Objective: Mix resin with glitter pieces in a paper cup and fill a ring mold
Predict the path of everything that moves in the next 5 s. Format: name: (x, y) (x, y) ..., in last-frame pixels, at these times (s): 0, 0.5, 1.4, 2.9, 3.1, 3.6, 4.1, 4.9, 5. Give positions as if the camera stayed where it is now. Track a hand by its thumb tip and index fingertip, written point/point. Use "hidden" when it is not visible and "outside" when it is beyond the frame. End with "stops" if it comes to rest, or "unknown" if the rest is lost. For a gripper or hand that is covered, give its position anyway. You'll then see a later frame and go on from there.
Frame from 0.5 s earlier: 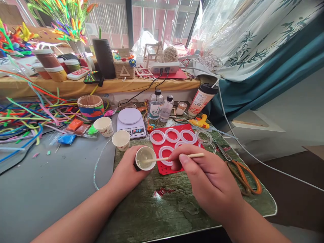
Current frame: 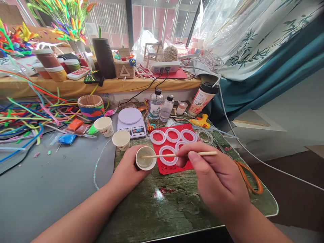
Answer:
wooden stirring stick: (178, 155) (174, 151) (216, 143) (174, 157) (176, 153) (175, 149) (174, 151) (171, 156) (171, 152)
right hand: (187, 152)/(175, 155) (193, 142)/(186, 147) (238, 138)/(228, 140) (182, 153)/(170, 161) (181, 151)/(170, 161) (180, 149)/(169, 156) (180, 151)/(169, 160) (177, 149)/(168, 159) (176, 150)/(167, 159)

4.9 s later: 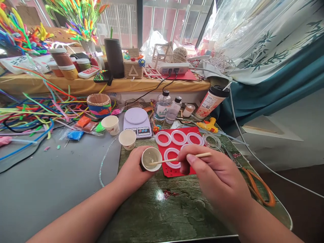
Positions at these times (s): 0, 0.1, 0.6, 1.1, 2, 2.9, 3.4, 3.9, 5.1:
wooden stirring stick: (180, 159) (181, 154) (193, 157) (190, 155) (184, 155) (180, 152) (181, 153) (176, 156) (181, 147)
right hand: (187, 152)/(177, 161) (186, 153)/(176, 162) (204, 151)/(193, 158) (191, 154)/(178, 161) (187, 156)/(175, 162) (184, 149)/(175, 160) (184, 148)/(176, 159) (183, 150)/(175, 161) (185, 146)/(176, 156)

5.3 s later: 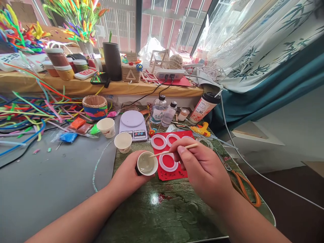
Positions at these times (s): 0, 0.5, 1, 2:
wooden stirring stick: (173, 151) (176, 155) (171, 158) (174, 155)

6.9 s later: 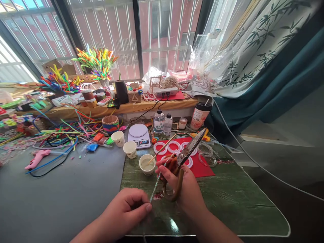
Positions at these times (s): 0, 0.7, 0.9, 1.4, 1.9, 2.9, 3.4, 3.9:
orange-handled scissors: (180, 162) (156, 204) (152, 202) (151, 199) (150, 196) (149, 194) (149, 192) (149, 190)
thin iridescent glitter strip: (154, 191) (144, 180) (144, 178) (146, 180) (144, 182) (143, 175) (143, 174) (146, 173)
left hand: (155, 204)/(145, 219) (150, 180)/(145, 186) (149, 180)/(144, 186) (149, 181)/(141, 191) (146, 185)/(138, 193) (144, 176)/(135, 187) (146, 176)/(137, 187) (150, 176)/(141, 186)
right hand: (158, 164)/(161, 165) (157, 215)/(137, 229) (152, 211)/(136, 230) unknown

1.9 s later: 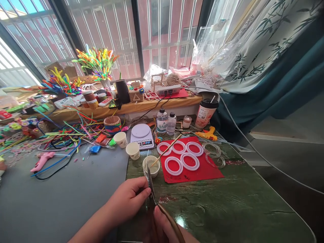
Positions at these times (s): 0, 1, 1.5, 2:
thin iridescent glitter strip: (148, 186) (147, 178) (147, 177) (150, 176)
left hand: (150, 189)/(142, 197) (147, 179)/(139, 191) (150, 179)/(141, 190) (154, 179)/(145, 189)
right hand: (155, 203)/(143, 234) (161, 194)/(142, 227) unknown

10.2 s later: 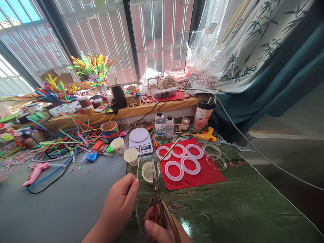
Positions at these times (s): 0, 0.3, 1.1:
thin iridescent glitter strip: (137, 180) (133, 191) (142, 188)
left hand: (136, 179)/(131, 195) (132, 180)/(132, 195) (142, 192)/(141, 206)
right hand: (144, 220)/(144, 224) (136, 237)/(144, 230) (139, 222)/(152, 218)

